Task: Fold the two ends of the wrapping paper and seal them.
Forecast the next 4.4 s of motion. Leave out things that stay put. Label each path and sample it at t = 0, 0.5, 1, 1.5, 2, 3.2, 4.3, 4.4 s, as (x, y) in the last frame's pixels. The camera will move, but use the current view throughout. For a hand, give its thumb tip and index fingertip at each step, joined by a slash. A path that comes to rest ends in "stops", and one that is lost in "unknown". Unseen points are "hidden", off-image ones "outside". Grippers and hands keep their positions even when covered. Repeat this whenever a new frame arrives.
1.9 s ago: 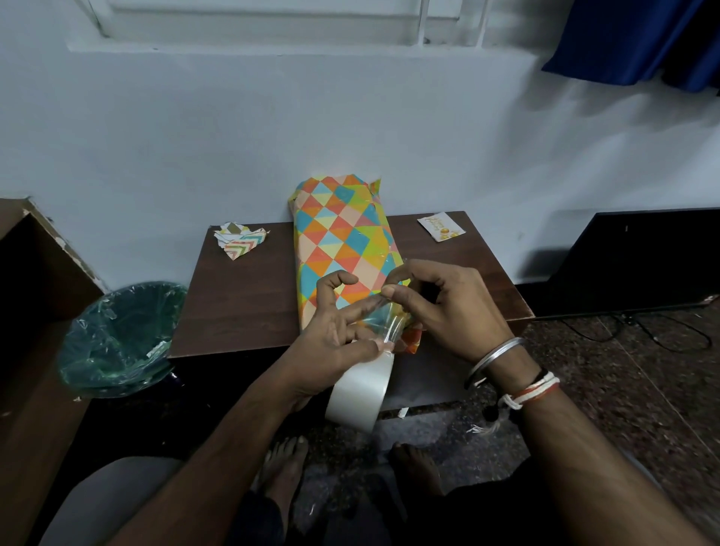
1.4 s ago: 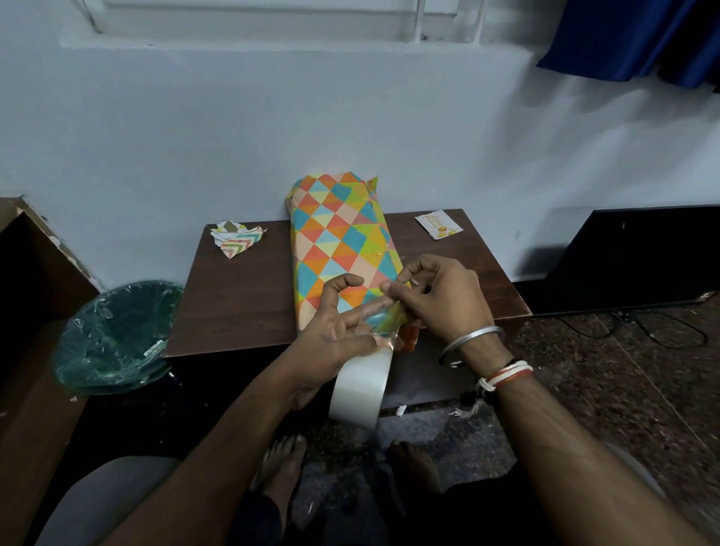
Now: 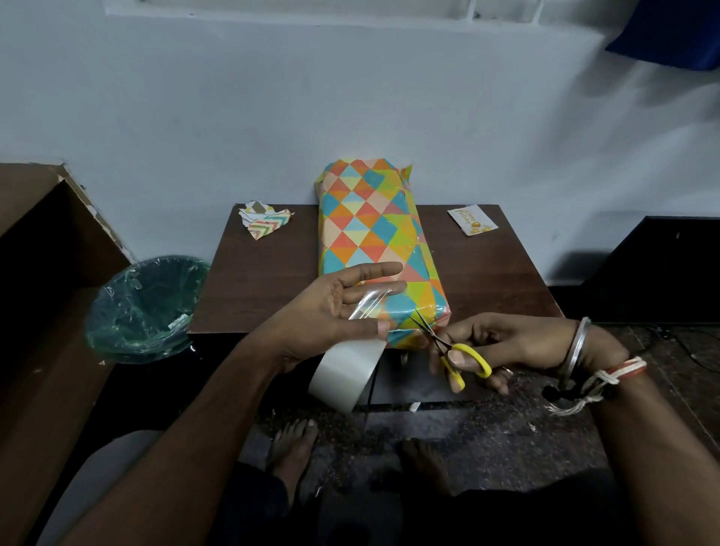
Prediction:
roll of clear tape: (345, 374) (346, 383) (347, 383) (348, 383) (351, 386) (309, 399) (290, 440) (295, 437)
yellow-handled scissors: (448, 350) (437, 350) (437, 346) (433, 343) (426, 345) (399, 280) stops
left hand: (385, 332)/(397, 275) (389, 342)/(406, 281) (388, 342)/(404, 288) (387, 342)/(403, 287) (384, 342)/(402, 279) (345, 357)/(349, 267) (339, 400)/(338, 355) (342, 398)/(338, 352)
right hand: (447, 355)/(433, 368) (432, 362)/(428, 366) (432, 357)/(430, 367) (429, 353)/(431, 362) (423, 357)/(409, 352) (386, 287)/(419, 256) (368, 347)/(403, 343) (367, 343)/(402, 346)

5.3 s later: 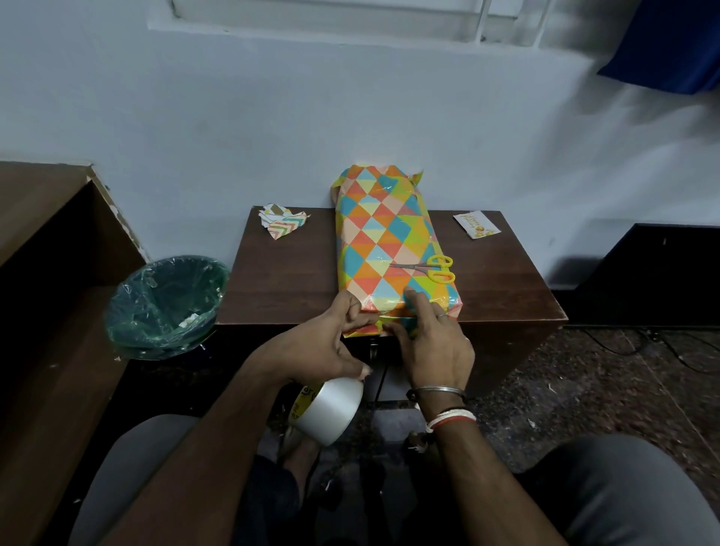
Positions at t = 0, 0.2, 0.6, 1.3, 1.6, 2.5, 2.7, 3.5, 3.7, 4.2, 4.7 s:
roll of clear tape: (326, 409) (328, 408) (332, 408) (379, 375) (382, 369) (401, 361) (400, 357) (388, 353) (381, 350) (371, 344) (362, 349)
yellow-handled scissors: (429, 268) (429, 268) (429, 268) (429, 268) (429, 268) (429, 268) (429, 268) (434, 263) (434, 265) (447, 269) (452, 329)
left hand: (366, 371)/(354, 326) (364, 370)/(351, 325) (369, 370)/(351, 322) (398, 330)/(370, 293) (414, 331)/(386, 294) (417, 316)/(401, 285) (421, 320)/(399, 281) (417, 313)/(391, 270) (407, 304)/(396, 266) (399, 297)/(400, 255) (396, 311)/(400, 255)
right hand: (390, 322)/(410, 293) (384, 320)/(410, 296) (385, 327)/(408, 298) (399, 325)/(391, 303) (405, 300)/(405, 299) (436, 268)/(433, 268) (434, 268)/(433, 270) (439, 265)/(444, 250) (437, 272)/(429, 253) (444, 285)/(443, 266) (450, 340)/(430, 351)

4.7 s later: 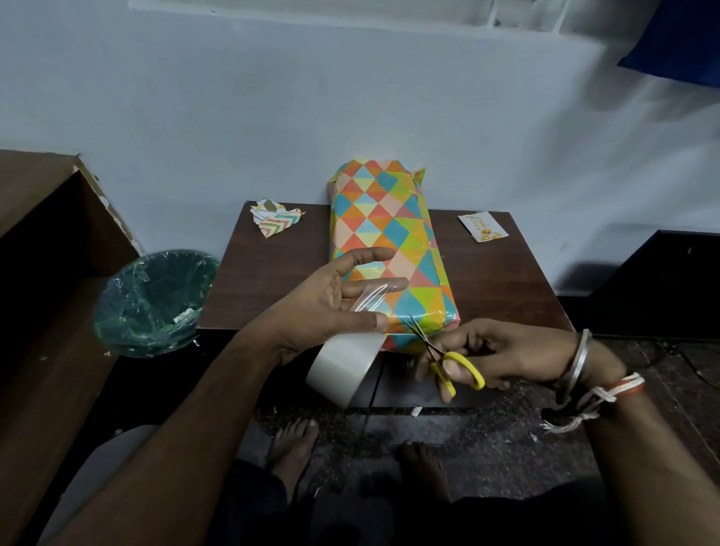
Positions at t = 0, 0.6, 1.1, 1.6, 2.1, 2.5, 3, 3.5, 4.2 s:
roll of clear tape: (343, 367) (343, 376) (344, 379) (347, 377) (333, 371) (316, 384) (301, 399) (300, 390) (304, 406)
yellow-handled scissors: (440, 357) (431, 354) (429, 347) (423, 339) (421, 284) (410, 285) stops
left hand: (382, 326)/(391, 264) (383, 340)/(399, 275) (387, 340)/(402, 277) (382, 334)/(394, 268) (368, 330)/(374, 259) (353, 341)/(365, 265) (345, 358)/(359, 276) (340, 349)/(352, 279) (347, 361)/(352, 303)
right hand: (439, 366)/(419, 373) (427, 368)/(419, 368) (420, 360)/(422, 368) (420, 352)/(404, 341) (431, 289)/(425, 282) (395, 281)/(399, 265) (376, 311)/(400, 276) (409, 289)/(445, 261) (389, 348)/(423, 339)

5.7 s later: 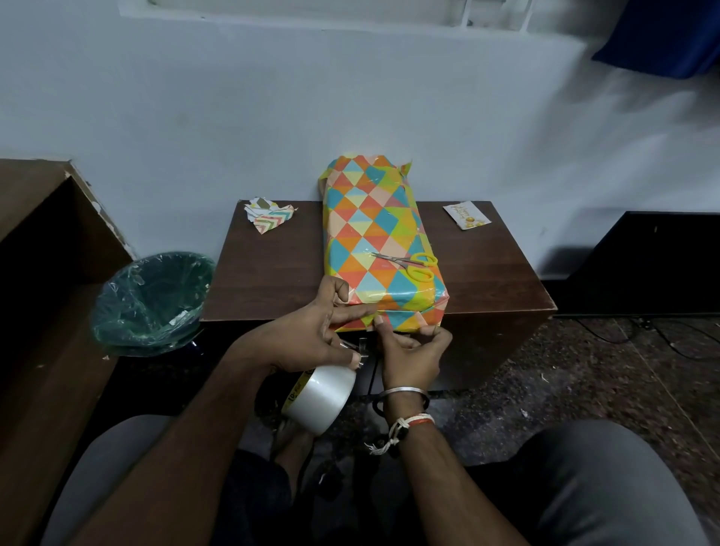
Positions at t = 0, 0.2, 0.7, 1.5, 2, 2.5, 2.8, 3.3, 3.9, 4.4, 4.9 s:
roll of clear tape: (318, 397) (318, 398) (327, 391) (362, 334) (394, 295) (400, 292) (403, 293) (409, 257) (474, 241) (483, 232) (483, 232)
yellow-handled scissors: (408, 263) (408, 263) (408, 263) (408, 263) (408, 263) (408, 263) (408, 263) (408, 263) (408, 263) (412, 257) (497, 224)
left hand: (358, 362)/(341, 314) (357, 361)/(342, 311) (361, 350)/(345, 303) (386, 295)/(356, 255) (409, 281)/(400, 265) (417, 282)/(408, 268) (417, 304)/(401, 252) (434, 289)/(387, 213) (400, 219)/(387, 211) (379, 203)/(380, 204) (373, 198)/(374, 202)
right hand: (380, 320)/(419, 333) (378, 323)/(421, 326) (409, 306)/(424, 306) (382, 271)/(383, 273) (405, 244)/(406, 244) (425, 236)/(423, 235) (408, 249)/(403, 247) (429, 215)/(427, 258) (478, 248)/(468, 239) (402, 277)/(403, 250) (481, 221)/(498, 224)

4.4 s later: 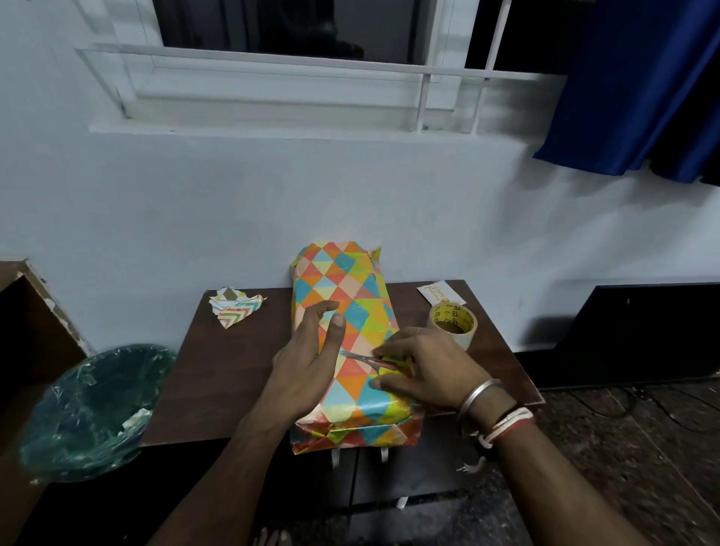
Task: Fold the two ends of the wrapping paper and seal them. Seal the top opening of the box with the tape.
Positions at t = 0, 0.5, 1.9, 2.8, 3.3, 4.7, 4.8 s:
box wrapped in diamond-patterned paper: (351, 335) (351, 335) (351, 273) (351, 286) (350, 289) stops
yellow-handled scissors: (380, 362) (469, 316) (464, 327) stops
left hand: (338, 312)/(343, 306) (331, 309)/(337, 305) (315, 352)/(291, 302) (334, 276)/(298, 213) (335, 287)/(297, 218) (333, 291)/(300, 223) (334, 290)/(300, 223)
right hand: (371, 385)/(372, 350) (452, 311)/(471, 313) (387, 359)/(407, 314) (398, 281)/(430, 218) (436, 140)/(466, 111) (450, 190)/(433, 169) (453, 176)/(447, 171)

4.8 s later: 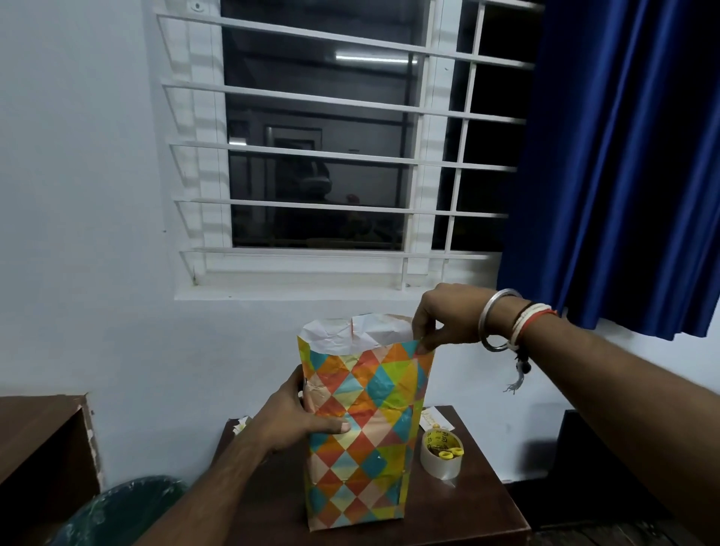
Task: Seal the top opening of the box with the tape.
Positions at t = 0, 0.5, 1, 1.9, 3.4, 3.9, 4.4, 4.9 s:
left hand: (349, 423)/(325, 373) (351, 429)/(327, 377) (350, 427)/(329, 376) (348, 422)/(327, 371) (323, 359)/(304, 342) (324, 364)/(301, 337) stops
right hand: (420, 348)/(417, 343) (356, 345)/(351, 324) (305, 338)/(296, 338) (347, 429)/(351, 388) (356, 420)/(345, 378) (353, 418)/(344, 376) (344, 390)/(343, 363) (348, 375)/(365, 363)

